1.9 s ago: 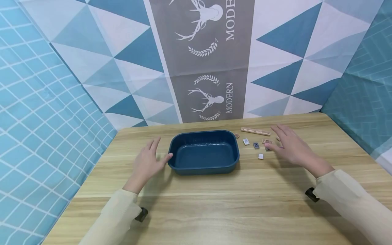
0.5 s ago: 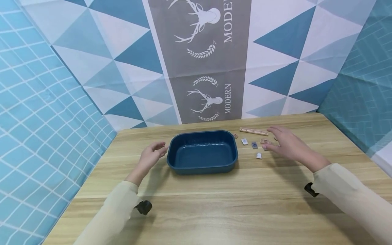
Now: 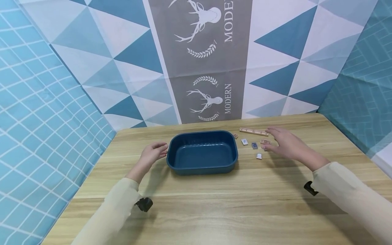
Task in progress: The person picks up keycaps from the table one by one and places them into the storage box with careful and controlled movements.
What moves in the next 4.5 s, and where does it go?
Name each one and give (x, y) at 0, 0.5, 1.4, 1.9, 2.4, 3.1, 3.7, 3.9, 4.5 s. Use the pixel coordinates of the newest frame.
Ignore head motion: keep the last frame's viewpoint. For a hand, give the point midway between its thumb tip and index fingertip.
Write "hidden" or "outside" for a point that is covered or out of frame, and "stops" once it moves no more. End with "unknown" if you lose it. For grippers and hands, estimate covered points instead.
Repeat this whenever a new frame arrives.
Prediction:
left hand: (162, 145) (163, 146) (165, 150) stops
right hand: (262, 138) (263, 143) (261, 151) (260, 153) (259, 155) (256, 157) stops

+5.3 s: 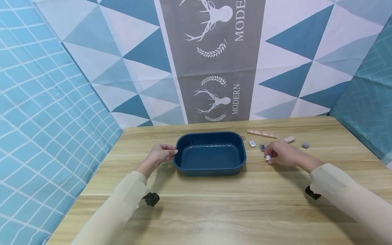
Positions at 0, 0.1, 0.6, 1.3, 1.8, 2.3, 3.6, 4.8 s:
small white keycap: (268, 158) (268, 158) (265, 157) (264, 155) (266, 154) (265, 153) (260, 149) (254, 145)
right hand: (265, 161) (265, 161) (263, 159) (263, 157) (263, 156) (263, 156) (257, 151) (252, 148)

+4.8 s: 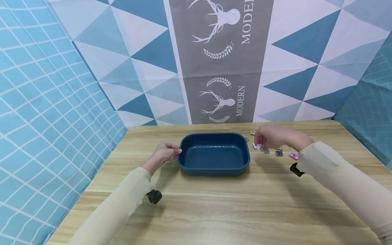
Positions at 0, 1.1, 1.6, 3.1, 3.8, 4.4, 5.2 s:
small white keycap: (258, 146) (253, 144) (247, 143) (231, 142) (226, 141) (224, 141) (219, 138)
right hand: (256, 149) (250, 147) (245, 145) (229, 144) (225, 143) (222, 143) (215, 139)

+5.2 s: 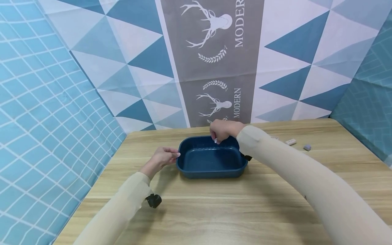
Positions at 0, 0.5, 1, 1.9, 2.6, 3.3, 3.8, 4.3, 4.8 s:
small white keycap: (216, 141) (215, 142) (217, 155) stops
right hand: (213, 142) (212, 144) (216, 144) (227, 146) (234, 144) (247, 145) (255, 146) (263, 146) (270, 149)

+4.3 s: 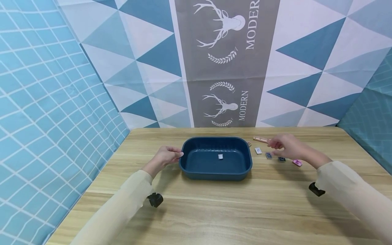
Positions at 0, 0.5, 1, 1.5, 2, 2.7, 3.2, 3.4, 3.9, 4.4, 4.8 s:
pink keycap: (297, 163) (297, 163) (297, 163) (297, 163) (297, 163) (296, 163) (293, 162) (292, 160) (290, 158) (288, 156) (285, 155)
right hand: (268, 151) (275, 155) (283, 156) (297, 160) (299, 163) (297, 166) (294, 165) (293, 164) (291, 162) (288, 159) (286, 159)

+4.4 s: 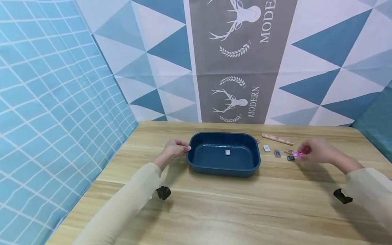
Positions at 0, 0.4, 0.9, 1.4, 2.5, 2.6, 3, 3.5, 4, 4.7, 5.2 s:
pink keycap: (298, 154) (295, 154) (292, 153) (289, 151) (284, 146) (284, 146) (281, 144) (278, 141) (274, 142) (265, 142) (259, 142)
right hand: (298, 157) (296, 158) (292, 156) (289, 154) (284, 149) (283, 149) (281, 147) (278, 145) (274, 145) (264, 145) (258, 145)

